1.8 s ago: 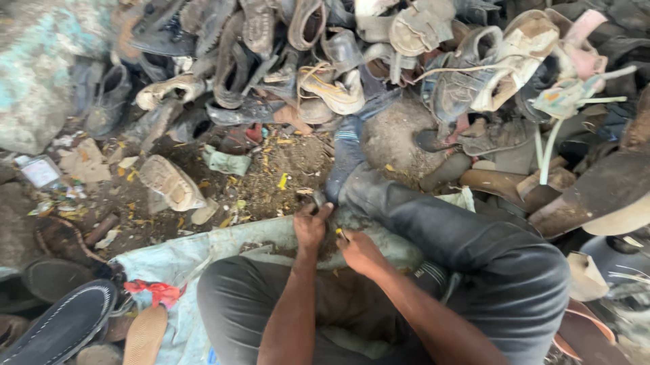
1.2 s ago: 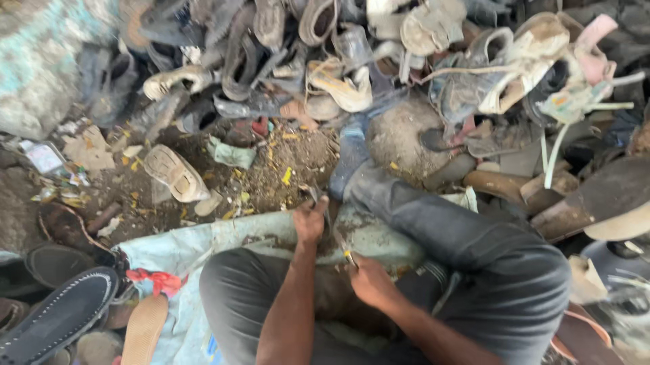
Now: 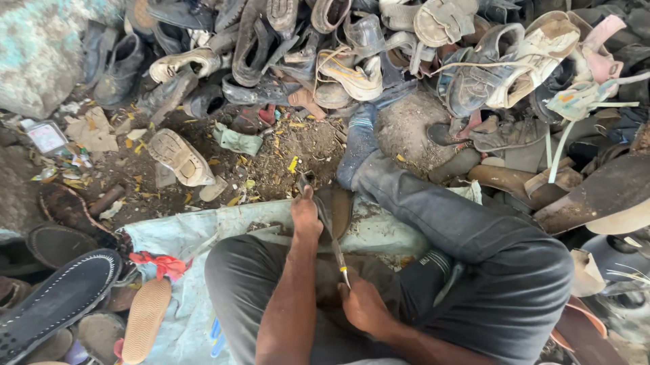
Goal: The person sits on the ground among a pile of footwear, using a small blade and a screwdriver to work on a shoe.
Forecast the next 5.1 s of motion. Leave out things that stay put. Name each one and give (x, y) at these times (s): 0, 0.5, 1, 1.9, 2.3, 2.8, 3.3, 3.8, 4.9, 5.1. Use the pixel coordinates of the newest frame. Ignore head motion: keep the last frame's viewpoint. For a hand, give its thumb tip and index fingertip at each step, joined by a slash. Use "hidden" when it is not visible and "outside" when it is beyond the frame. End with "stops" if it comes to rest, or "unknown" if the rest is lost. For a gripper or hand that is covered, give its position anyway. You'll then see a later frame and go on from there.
knife with yellow band: (342, 267) (350, 258) (348, 245) (343, 257) (351, 221) (334, 195) (337, 220) (347, 241) (376, 227) (382, 218)
brown shoe sole: (340, 211) (350, 214) (351, 213) (344, 216) (342, 218) (341, 224) (340, 219) stops
grey-brown shoe upper: (315, 199) (325, 203) (324, 205) (321, 207) (318, 209) (316, 213) (314, 217) (311, 239) hidden hidden
left hand: (307, 181)/(314, 189) (307, 191)/(320, 197) (307, 191)/(321, 199) (327, 185)/(314, 168) (323, 189)/(311, 180) (323, 191)/(318, 193) (312, 202)/(306, 192) (310, 221)/(293, 223) (545, 277)/(572, 256) (491, 256)/(493, 226)
right hand: (341, 281)/(343, 274) (348, 278)/(345, 275) (343, 263)/(342, 266) (345, 278)/(349, 258) (359, 237)/(360, 221) (338, 209)/(338, 208) (349, 238)/(340, 229) (357, 251)/(353, 244) (383, 242)/(383, 227) (388, 234)/(390, 219)

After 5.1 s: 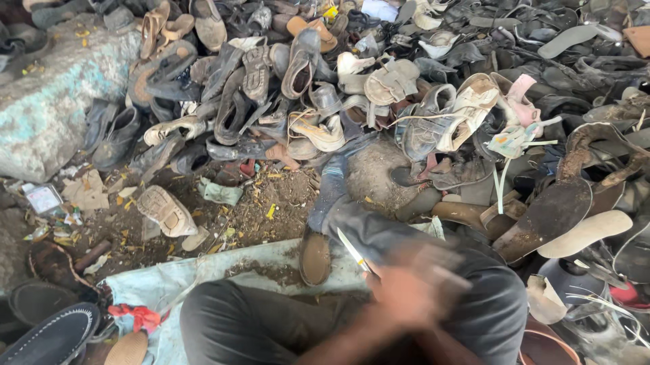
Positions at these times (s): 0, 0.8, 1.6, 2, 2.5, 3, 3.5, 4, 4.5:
knife with yellow band: (359, 259) (347, 264) (314, 275) (324, 295) (343, 264) (357, 259) (353, 258) (345, 270) (339, 261)
brown shoe sole: (315, 258) (196, 276) hidden hidden hidden hidden hidden hidden hidden
dusty grey lace-up shoe: (428, 124) (428, 124) (425, 134) (379, 158) (281, 239) (286, 236) (304, 249) (307, 229) (311, 230)
left hand: (452, 286)/(451, 256) (192, 296)/(187, 286) (417, 158)/(405, 169) (353, 198)/(356, 192) (321, 273)/(325, 268) (270, 238)/(266, 225) (304, 262)/(292, 257) (309, 238)/(303, 235) (306, 257)/(303, 251)
right hand: (366, 275)/(367, 259) (355, 282)/(355, 266) (334, 307)/(331, 292) (328, 310)/(327, 295) (350, 283)/(350, 269) (360, 279)/(365, 262) (358, 279)/(362, 261) (355, 291)/(356, 274) (349, 277)/(348, 262)

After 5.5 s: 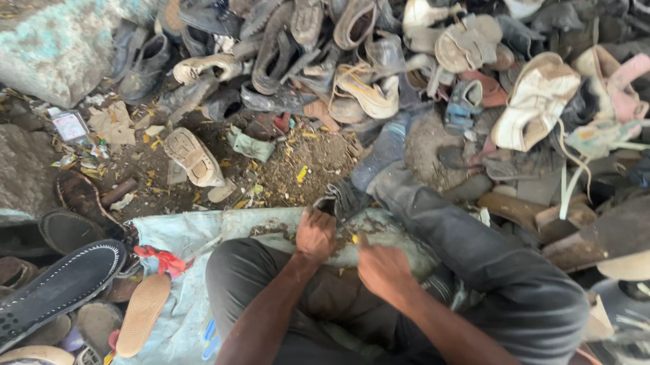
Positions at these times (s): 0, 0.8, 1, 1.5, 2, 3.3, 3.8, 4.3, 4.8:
knife with yellow band: (353, 238) (354, 243) (350, 239) (349, 242) (349, 248) (343, 260) (359, 256) (354, 269) (345, 254)
dusty grey lace-up shoe: (337, 203) (337, 203) (337, 202) (336, 203) (337, 202) (343, 201) (352, 205) (355, 208) (357, 215)
left hand: (332, 230)/(332, 225) (328, 225)/(329, 222) (334, 231)/(330, 224) (337, 226)/(332, 224) (337, 224)/(332, 223) (352, 233)/(344, 226) (372, 227)/(363, 226) (374, 221)/(369, 221) (361, 213)/(361, 218)
right hand: (366, 264)/(364, 234) (363, 260)/(363, 243) (357, 254)/(360, 240) (348, 244)/(350, 249) (350, 255)/(347, 262) (342, 270)/(338, 276) (353, 267)/(350, 272) (349, 280)/(349, 283) (338, 264)/(334, 273)

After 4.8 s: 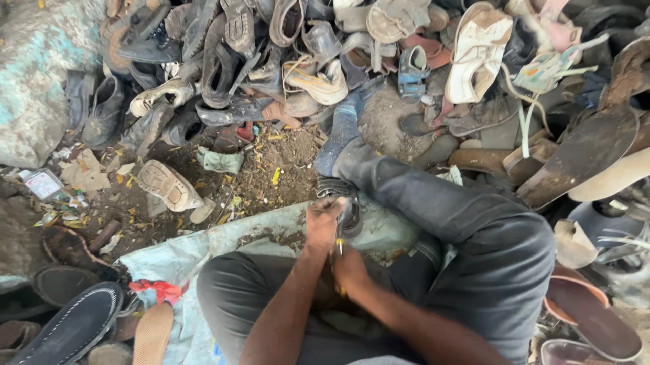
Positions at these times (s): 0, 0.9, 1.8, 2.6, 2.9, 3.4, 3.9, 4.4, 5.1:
knife with yellow band: (339, 243) (329, 236) (355, 234) (360, 233) (370, 251) (358, 228) (375, 215) (378, 217) (355, 219)
dusty grey lace-up shoe: (339, 203) (339, 205) (333, 199) (325, 211) (325, 211) (325, 211) (337, 216) (304, 199) (302, 202)
grey shoe upper scrap: hidden (324, 216) hidden (294, 187) (419, 98) hidden hidden hidden hidden
left hand: (342, 199)/(344, 205) (321, 206)/(325, 207) (329, 218)/(325, 217) (284, 196)/(287, 196) (440, 180)/(463, 159) (304, 214)/(312, 196) (335, 241)/(338, 233) (335, 200)/(337, 192) (339, 184)/(332, 183)
right hand: (334, 254)/(332, 264) (317, 249)/(313, 253) (363, 247)/(357, 243) (362, 245)/(363, 228) (366, 250)/(363, 236) (363, 245)/(364, 231) (377, 233)/(381, 219) (382, 234)/(385, 222) (355, 230)/(360, 230)

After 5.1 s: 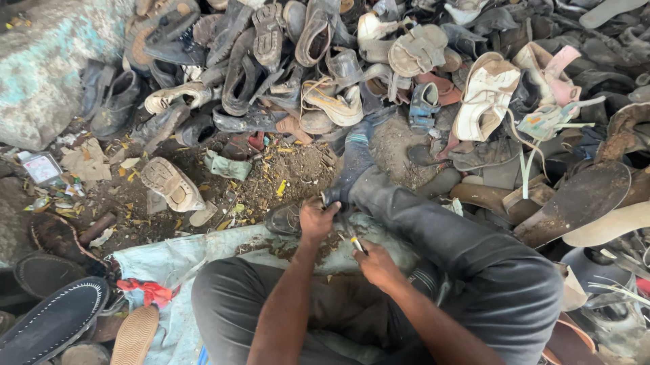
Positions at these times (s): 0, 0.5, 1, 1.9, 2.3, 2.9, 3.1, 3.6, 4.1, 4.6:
knife with yellow band: (353, 239) (333, 243) (325, 247) (343, 234) (336, 231) (329, 238) (334, 249) (325, 247) (320, 249) (312, 272)
dusty grey lace-up shoe: (303, 217) (307, 214) (305, 211) (322, 200) (315, 199) (318, 199) (319, 199) (316, 197) (315, 198) (310, 195)
left hand: (342, 203)/(335, 202) (332, 203)/(328, 201) (317, 194)/(315, 199) (336, 215)/(308, 201) (329, 212)/(304, 205) (330, 212)/(306, 210) (331, 212)/(307, 209) (330, 210)/(307, 208) (329, 209)/(305, 205) (323, 204)/(307, 208)
right hand: (353, 250)/(357, 251) (333, 252)/(334, 250) (323, 258)/(323, 256) (344, 245)/(345, 238) (335, 238)/(336, 237) (329, 248)/(327, 243) (334, 257)/(333, 259) (326, 256)/(322, 260) (321, 257)/(320, 261) (312, 283)/(308, 287)

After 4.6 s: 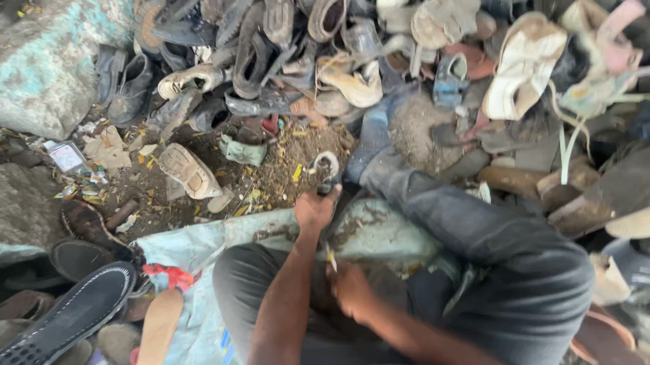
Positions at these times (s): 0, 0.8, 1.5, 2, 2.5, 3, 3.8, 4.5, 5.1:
knife with yellow band: (330, 257) (326, 259) (356, 241) (346, 243) (347, 240) (347, 244) (325, 183) (340, 208) (340, 214)
dusty grey lace-up shoe: (327, 178) (338, 183) (328, 178) (322, 181) (316, 190) (309, 200) (307, 202) (300, 197) (297, 192)
left hand: (340, 189)/(324, 192) (353, 213)/(321, 181) (358, 194)/(314, 187) (350, 194)/(315, 194) (332, 193)/(328, 196) (314, 197)/(317, 195) (314, 209)/(308, 210) (312, 208)/(302, 210) (310, 208)/(299, 207)
right hand: (330, 268)/(326, 271) (325, 268)/(324, 273) (358, 249)/(353, 253) (343, 253)/(346, 256) (343, 252)/(351, 245) (348, 261)/(352, 251) (332, 194)/(331, 181) (349, 218)/(344, 206) (351, 223)/(349, 219)

